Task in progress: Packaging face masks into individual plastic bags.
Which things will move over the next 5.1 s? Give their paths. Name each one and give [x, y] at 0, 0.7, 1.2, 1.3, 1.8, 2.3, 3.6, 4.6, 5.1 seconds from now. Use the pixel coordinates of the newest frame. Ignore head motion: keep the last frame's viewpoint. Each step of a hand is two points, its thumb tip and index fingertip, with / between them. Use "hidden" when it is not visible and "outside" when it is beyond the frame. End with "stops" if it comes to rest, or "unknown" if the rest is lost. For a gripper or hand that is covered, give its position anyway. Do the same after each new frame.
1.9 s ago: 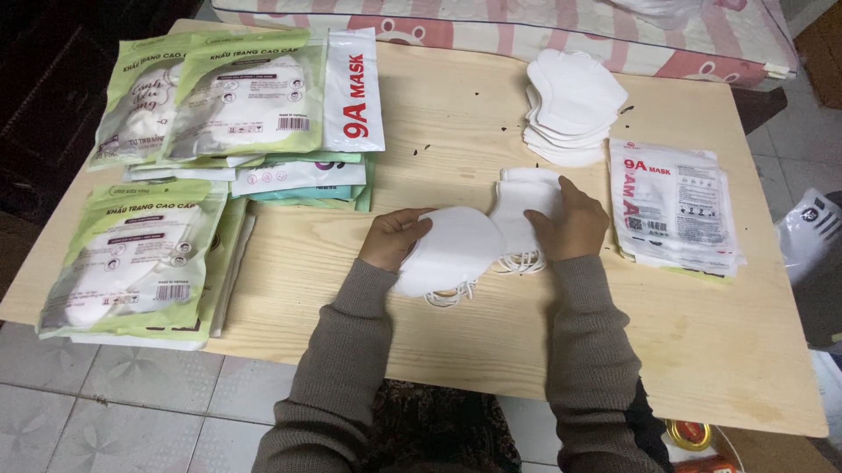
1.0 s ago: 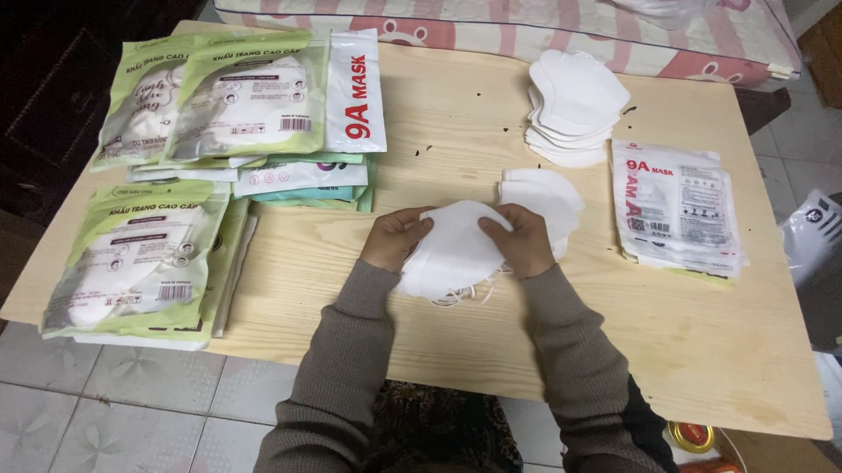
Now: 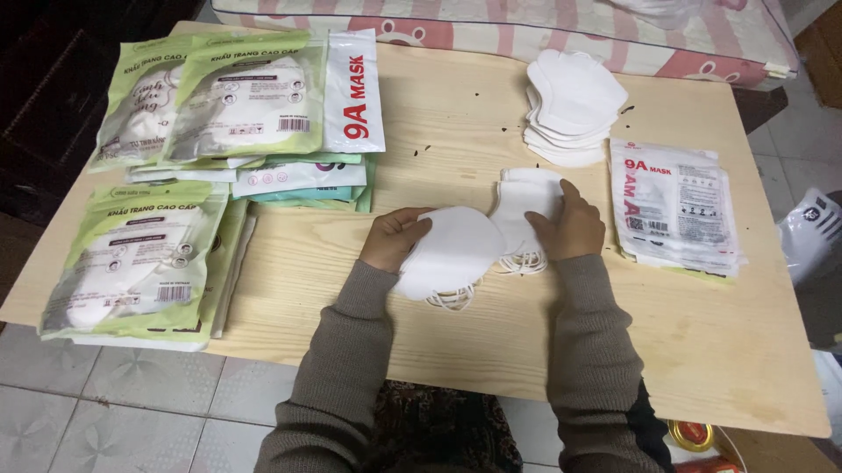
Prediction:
white face mask: [529, 210] [526, 212] [542, 192] [519, 220] [455, 250] [452, 249] hidden hidden hidden
white face mask: hidden hidden hidden hidden [533, 207] [533, 207] [456, 246] [453, 248] hidden
left hand: [432, 220]/[434, 210] [431, 219]/[434, 208] [430, 221]/[433, 211] [430, 220]/[433, 210] [437, 222]/[436, 209] [434, 221]/[435, 208] [433, 226]/[420, 198] [434, 221]/[432, 210] [434, 221]/[433, 210]
right hand: [530, 215]/[564, 183] [552, 200]/[554, 192] [597, 184]/[605, 185] [569, 186]/[574, 184] [487, 220]/[489, 212] [532, 208]/[557, 186] [480, 224]/[486, 224] [537, 212]/[557, 192] [581, 188]/[590, 178]

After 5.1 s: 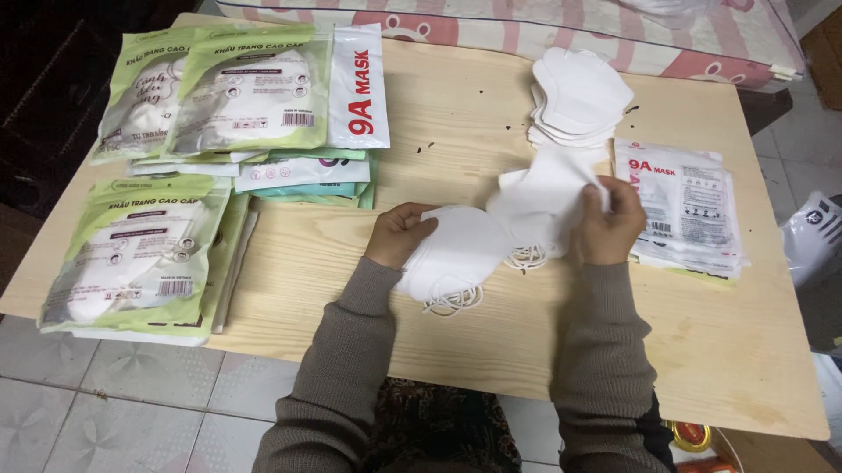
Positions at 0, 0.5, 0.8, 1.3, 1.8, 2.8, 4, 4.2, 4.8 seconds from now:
white face mask: [547, 197] [500, 227] [460, 241] [457, 245] hidden hidden hidden hidden hidden
white face mask: hidden hidden [541, 200] [541, 200] [541, 200] [537, 214] [483, 250] hidden hidden
left hand: [437, 220]/[436, 209] [433, 220]/[431, 210] [432, 218]/[429, 206] [431, 221]/[424, 200] [431, 223]/[420, 197] [431, 223]/[421, 199] [434, 224]/[414, 185] [419, 212]/[405, 186] [436, 223]/[440, 208]
right hand: [586, 188]/[595, 179] [540, 203]/[544, 198] [493, 222]/[497, 216] [487, 228]/[490, 223] [541, 208]/[558, 189] [569, 196]/[573, 194] [483, 215]/[484, 207] [489, 223]/[479, 200] [474, 249]/[473, 220]

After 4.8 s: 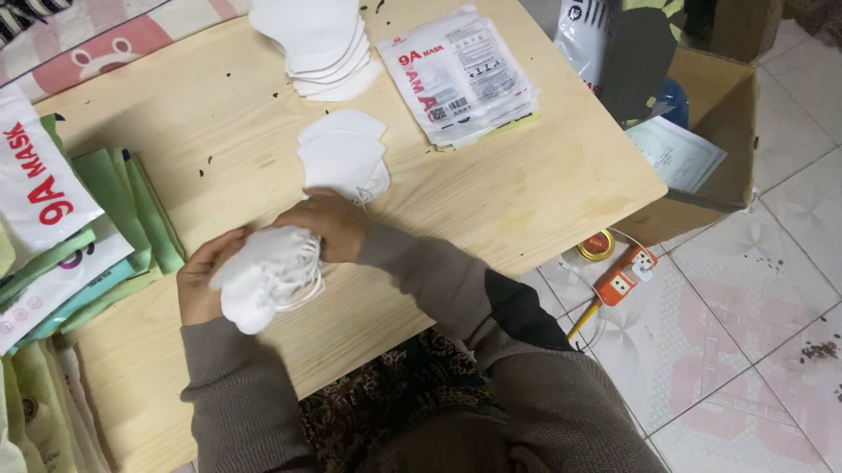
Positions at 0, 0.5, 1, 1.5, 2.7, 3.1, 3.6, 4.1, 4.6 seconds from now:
stack of white face masks: [268, 273] [258, 246] [264, 262] [274, 262] [269, 250] [276, 259] [262, 266] [266, 266] [256, 271]
left hand: [241, 247]/[235, 230] [192, 235]/[237, 220] [186, 211]/[230, 209] [248, 241]/[254, 225] [221, 232]/[234, 212] [213, 235]/[254, 221] [180, 237]/[246, 209] [191, 237]/[250, 219] [172, 237]/[239, 218]
right hand: [301, 243]/[271, 222] [311, 249]/[289, 223] [301, 264]/[287, 234] [295, 221]/[263, 212] [274, 254]/[275, 225] [298, 229]/[284, 222] [296, 234]/[273, 212] [299, 249]/[284, 231] [287, 243]/[262, 213]

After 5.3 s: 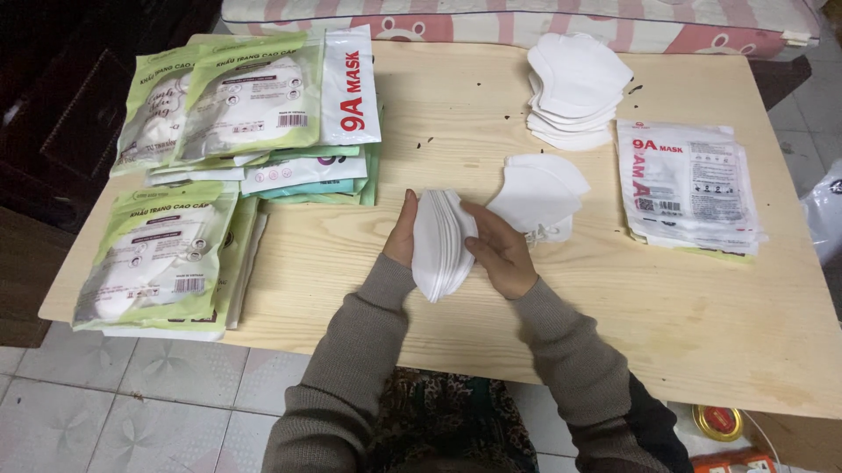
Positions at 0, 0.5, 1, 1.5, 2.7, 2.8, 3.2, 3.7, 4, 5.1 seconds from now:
stack of white face masks: [443, 243] [443, 244] [444, 244] [444, 244] [445, 246] [445, 246] [445, 245] [444, 245] [446, 243] [453, 208]
left hand: [417, 188]/[457, 195] [419, 190]/[460, 195] [419, 195]/[459, 195] [419, 193]/[461, 193] [418, 192]/[455, 194] [418, 195]/[453, 196] [418, 191]/[459, 194] [420, 192]/[461, 195] [422, 196]/[454, 197] [476, 228]/[461, 212]
right hand: [469, 237]/[465, 205] [471, 241]/[467, 212] [468, 243]/[465, 214] [475, 230]/[467, 204] [472, 237]/[467, 206] [470, 239]/[462, 212] [472, 239]/[466, 207] [481, 231]/[467, 207] [469, 238]/[465, 210] [480, 220]/[488, 201]

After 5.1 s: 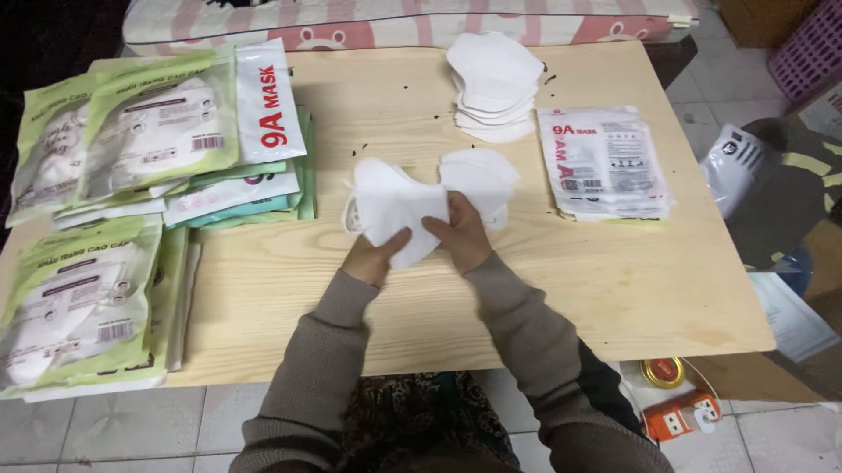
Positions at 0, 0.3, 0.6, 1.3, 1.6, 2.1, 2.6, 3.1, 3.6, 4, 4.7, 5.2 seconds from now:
stack of white face masks: [397, 210] [405, 222] [432, 225] [438, 236] [344, 303] [286, 357] [530, 279] [532, 278] [533, 278] [452, 411] [422, 408] [415, 406]
white 9A MASK plastic bag: [603, 160] [603, 160] [597, 160] [595, 149] [523, 259] [377, 320] [382, 318] [353, 326] [343, 311] [332, 306] [353, 339] [370, 334]
left hand: [420, 227]/[406, 213] [406, 248]/[401, 225] [419, 242]/[428, 224] [417, 248]/[423, 234] [352, 308]/[331, 284] [310, 387]/[270, 356] [429, 365]/[402, 316] [393, 347]/[366, 327] [408, 320]/[397, 293] [387, 317]/[390, 303] [396, 347]/[405, 331] [391, 348]/[395, 322]
right hand: [425, 218]/[430, 199] [504, 185]/[505, 169] [575, 206]/[573, 180] [612, 175]/[615, 168] [514, 248]/[502, 203] [365, 338]/[343, 298] [534, 295]/[542, 274] [541, 291]/[548, 269] [545, 296]/[552, 271] [476, 385]/[437, 379] [462, 390]/[414, 389] [448, 394]/[418, 395]

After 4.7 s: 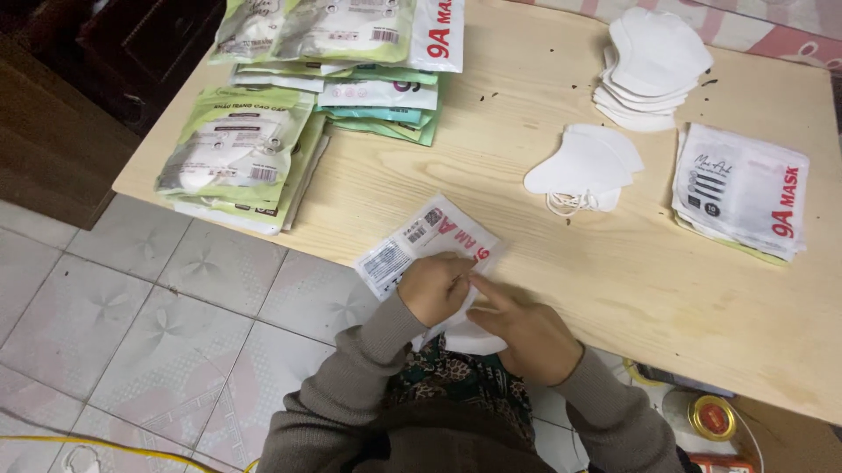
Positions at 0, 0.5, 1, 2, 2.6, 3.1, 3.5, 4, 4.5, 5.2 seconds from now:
stack of white face masks: [471, 335] [462, 334] [499, 338] [489, 288] [490, 272] [492, 288] [498, 292] [509, 288] [535, 276] hidden
white 9A MASK plastic bag: [428, 256] [446, 256] [442, 239] [438, 230] [479, 263] [492, 284] [499, 290] [513, 285] [537, 270] [486, 330]
left hand: [464, 276]/[476, 267] [462, 274]/[472, 254] [459, 257]/[467, 236] [478, 262]/[478, 220] [517, 279]/[512, 233] [469, 250]/[473, 245] [475, 260]/[456, 212] [444, 252]/[423, 207] [444, 297]/[451, 283] [498, 310]/[511, 288]
right hand: [513, 334]/[470, 316] [495, 336]/[468, 326] [540, 327]/[519, 305] [495, 297]/[498, 271] [503, 286]/[496, 279] [570, 258]/[572, 228] [524, 275]/[548, 235] [553, 271]/[574, 240] [587, 253]/[610, 226] [521, 269]/[515, 215]

